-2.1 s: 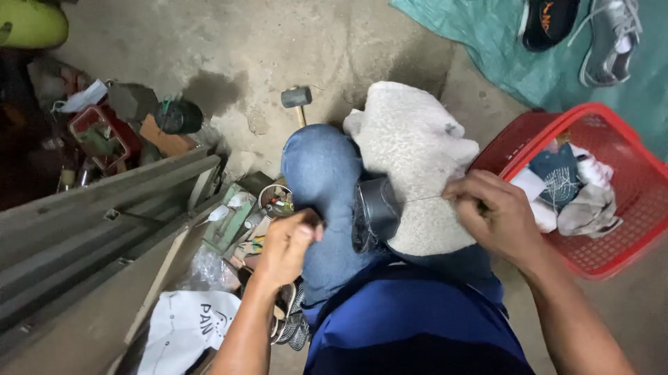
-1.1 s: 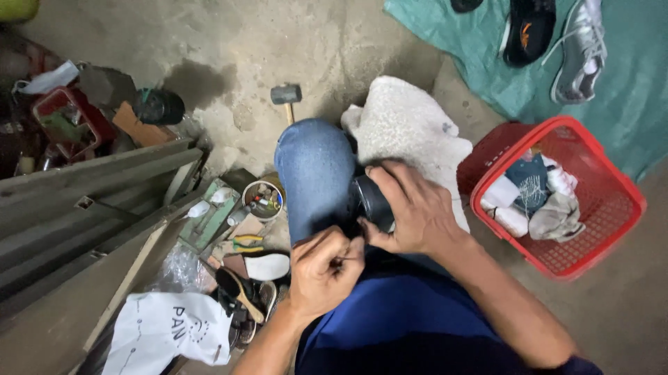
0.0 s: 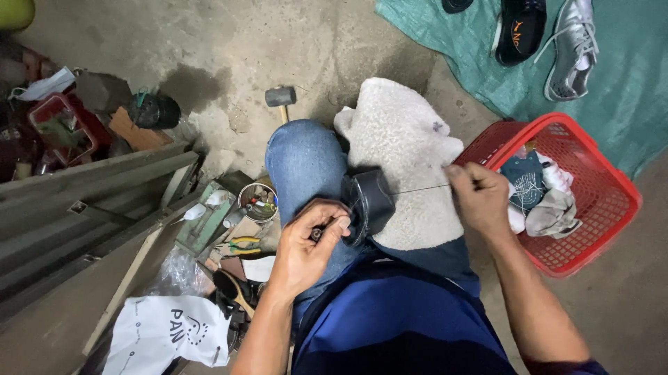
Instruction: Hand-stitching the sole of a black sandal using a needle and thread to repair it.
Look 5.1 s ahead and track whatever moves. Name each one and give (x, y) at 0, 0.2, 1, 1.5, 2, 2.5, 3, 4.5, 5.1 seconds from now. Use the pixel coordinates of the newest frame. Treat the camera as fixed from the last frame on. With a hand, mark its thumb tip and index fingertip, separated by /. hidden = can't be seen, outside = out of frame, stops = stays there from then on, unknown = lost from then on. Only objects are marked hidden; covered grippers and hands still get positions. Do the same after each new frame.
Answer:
black sandal: (369, 204) (369, 204) (372, 197) (369, 201) (369, 201) (430, 228) (432, 236) (398, 243) (407, 242)
wooden-handled stitching awl: (318, 232) (325, 231) (331, 236) (332, 236) (344, 256) (305, 222) (313, 228) (370, 207) (383, 251)
left hand: (345, 221)/(348, 221) (350, 220)/(353, 218) (347, 222)/(334, 240) (357, 231)/(353, 222) (369, 245)/(365, 235) (314, 219)/(312, 203) (325, 239)/(316, 209) (404, 215)/(379, 198) (425, 266)/(396, 235)
right hand: (451, 165)/(463, 196) (461, 169)/(467, 201) (370, 219)/(414, 216) (449, 185)/(440, 168) (392, 243)/(413, 173) (491, 202)/(414, 172) (476, 195)/(424, 187) (439, 152)/(366, 177) (476, 165)/(373, 179)

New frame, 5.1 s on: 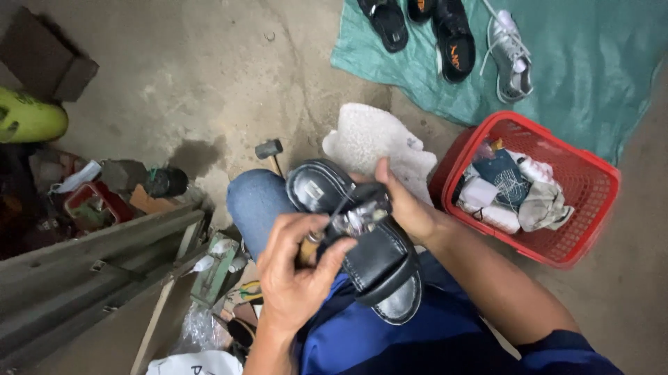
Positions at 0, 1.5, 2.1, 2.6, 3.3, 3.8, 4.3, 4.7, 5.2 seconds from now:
black sandal: (360, 240) (386, 248) (345, 219) (307, 217) (317, 209) (318, 210) (319, 213) (316, 212) (313, 212)
wooden-handled stitching awl: (315, 237) (339, 234) (304, 217) (296, 211) (288, 205) (286, 194) (282, 191) (274, 197) (272, 204)
left hand: (354, 245)/(323, 222) (334, 265)/(334, 235) (300, 245)/(301, 217) unknown
right hand: (378, 158)/(314, 188) (392, 229)/(354, 200) (332, 226)/(344, 186) (296, 235)/(328, 213) (306, 219)/(333, 204) (310, 226)/(331, 179) (309, 230)/(331, 181) (308, 232)/(330, 180) (302, 234)/(327, 179)

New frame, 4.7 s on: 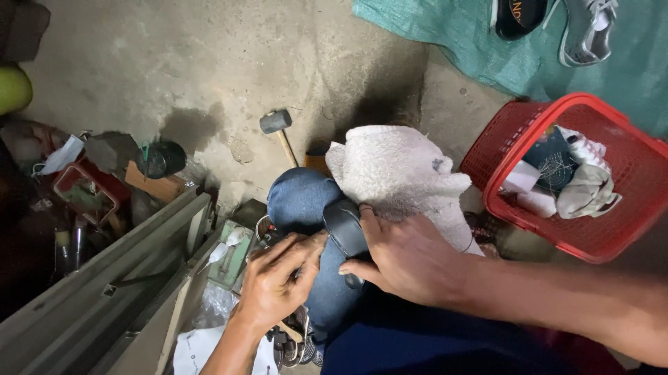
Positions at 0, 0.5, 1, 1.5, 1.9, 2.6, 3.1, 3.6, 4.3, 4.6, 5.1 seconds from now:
black sandal: (347, 234) (343, 238) (342, 251) (350, 311) (346, 315) (345, 314) (356, 293) (357, 299) (358, 279) stops
wooden-handled stitching awl: (308, 255) (304, 257) (299, 267) (296, 291) (296, 296) (296, 305) (308, 263) (314, 262) (315, 248) (309, 251) (315, 250)
black stitching thread: (468, 244) (468, 244) (468, 244) (468, 244) (438, 191) (449, 181) (376, 210) (361, 197) (416, 243) stops
left hand: (315, 248)/(323, 241) (318, 251)/(320, 248) (316, 260)/(317, 252) (303, 299)/(311, 284) (292, 319)/(303, 302) (302, 314)/(303, 308) (310, 268)/(314, 268) (316, 267)/(318, 274) (328, 256)/(318, 250) (330, 254)/(302, 265) (330, 255)/(314, 258)
right hand: (343, 272)/(366, 205) (336, 273)/(362, 206) (339, 282)/(353, 215) (372, 271)/(342, 234) (381, 290)/(370, 274) (382, 292)/(362, 275) (418, 308)/(401, 307) (372, 246)/(347, 232) (382, 229)/(328, 230) (370, 235)/(325, 230) (367, 235)/(329, 227)

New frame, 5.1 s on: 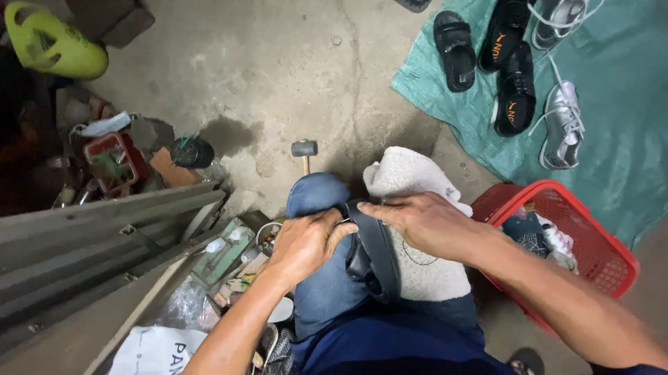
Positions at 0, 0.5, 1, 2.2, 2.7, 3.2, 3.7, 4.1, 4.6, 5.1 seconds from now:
black sandal: (373, 251) (374, 245) (378, 245) (378, 245) (380, 245) (381, 247) (384, 250) (380, 240) (376, 247) (388, 247)
wooden-handled stitching awl: (340, 222) (293, 239) (303, 231) hidden hidden hidden (353, 235) (357, 261) (348, 225) (350, 240)
black stitching thread: (417, 259) (334, 222) (341, 220) (347, 232) (352, 225) (451, 196) (454, 211) (444, 217) (442, 219) (415, 210)
left hand: (354, 226)/(335, 232) (318, 236)/(288, 254) (325, 224)/(310, 246) (330, 225)/(336, 255) (338, 216)/(342, 248) (328, 214)/(331, 238) (372, 231)/(370, 228) (372, 241)/(361, 259) (351, 217)/(348, 220) (373, 227)/(374, 229)
right hand: (387, 217)/(356, 207) (395, 225)/(367, 199) (410, 248)/(398, 236) (399, 234)/(390, 197) (397, 230)/(433, 228) (399, 230)/(440, 236) (385, 238)/(403, 220) (380, 232)/(403, 241) (378, 228)/(402, 241) (421, 211)/(430, 227)

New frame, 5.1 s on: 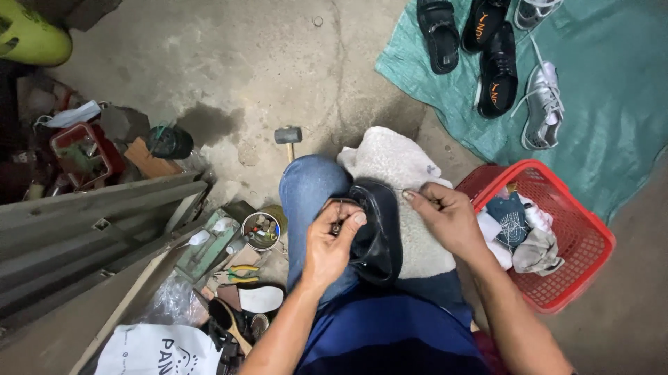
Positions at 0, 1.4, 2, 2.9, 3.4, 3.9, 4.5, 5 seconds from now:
black sandal: (376, 231) (374, 250) (373, 252) (390, 239) (388, 238) (389, 240) (389, 235) (389, 231)
wooden-handled stitching awl: (337, 226) (334, 245) (343, 239) (363, 239) (360, 237) (364, 246) (364, 243) hidden
black stitching thread: (402, 194) hidden (417, 233) (414, 225) (413, 223) (415, 221) (418, 227) (432, 220)
left hand: (360, 212)/(362, 214) (353, 231)/(354, 232) (380, 241)/(357, 228) (405, 240)/(377, 218) (401, 239)/(373, 214) (402, 244)/(382, 210) (401, 240)/(382, 206) (394, 245)/(381, 221)
right hand: (408, 194)/(418, 210) (396, 222)/(386, 207) (462, 234)/(437, 247) (417, 219)/(425, 243) (416, 217)/(429, 249) (417, 221)/(423, 247) (417, 223)/(417, 237) (434, 223)/(435, 211)

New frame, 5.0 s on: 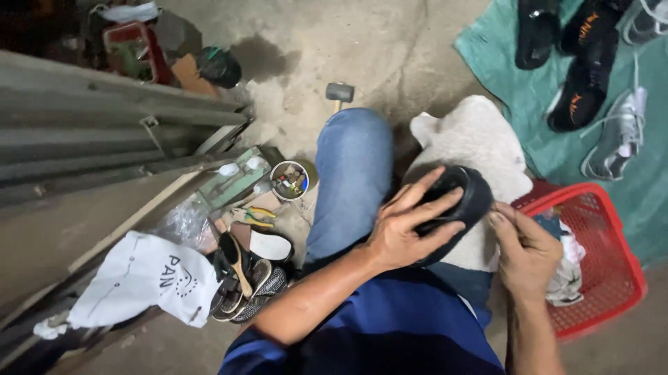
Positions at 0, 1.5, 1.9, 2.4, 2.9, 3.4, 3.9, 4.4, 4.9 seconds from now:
black sandal: (451, 208) (477, 212) (478, 205) (480, 204) (483, 184) (489, 193) (481, 195) (481, 192) (486, 191)
black stitching thread: (493, 211) (515, 203) (518, 205) (516, 206) (509, 193) (512, 204) stops
left hand: (459, 223)/(457, 193) (283, 171)/(269, 168) (286, 187)/(289, 178) (305, 188)/(300, 180) (295, 198)/(292, 198) (291, 219)/(285, 201) (296, 203)/(293, 194) (291, 182)/(288, 183) (270, 164)/(283, 150)
right hand: (495, 216)/(498, 204) (495, 198)/(494, 191) (498, 198)/(500, 191) (498, 200)/(498, 193) (489, 187)/(489, 178) (493, 198)/(497, 188) (487, 197)/(492, 187) (487, 195)/(491, 186) (493, 196)/(492, 189)

